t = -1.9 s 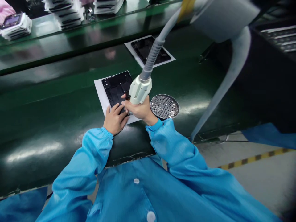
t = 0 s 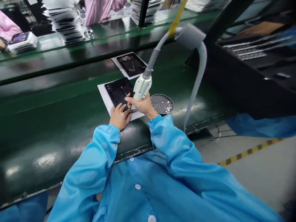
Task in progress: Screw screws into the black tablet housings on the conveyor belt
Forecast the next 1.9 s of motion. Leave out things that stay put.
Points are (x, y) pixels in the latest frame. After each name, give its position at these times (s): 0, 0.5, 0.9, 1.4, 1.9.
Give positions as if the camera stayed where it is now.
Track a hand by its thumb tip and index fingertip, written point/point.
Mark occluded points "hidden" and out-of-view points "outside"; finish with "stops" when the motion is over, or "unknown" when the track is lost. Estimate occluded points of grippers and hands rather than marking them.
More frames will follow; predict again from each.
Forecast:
white electric screwdriver: (142, 88) (141, 86) (165, 72) (162, 76) (148, 82)
black tablet housing on white sheet: (120, 94) (119, 94) (126, 99) (123, 102) (87, 75)
left hand: (131, 115)/(131, 111) (129, 114)/(128, 111) (119, 113)/(117, 111) (110, 114)/(105, 120) (69, 79)/(67, 80)
right hand: (124, 98)/(128, 96) (126, 96)/(126, 90) (144, 80)/(145, 79) (143, 84)/(144, 82) (135, 90)/(138, 92)

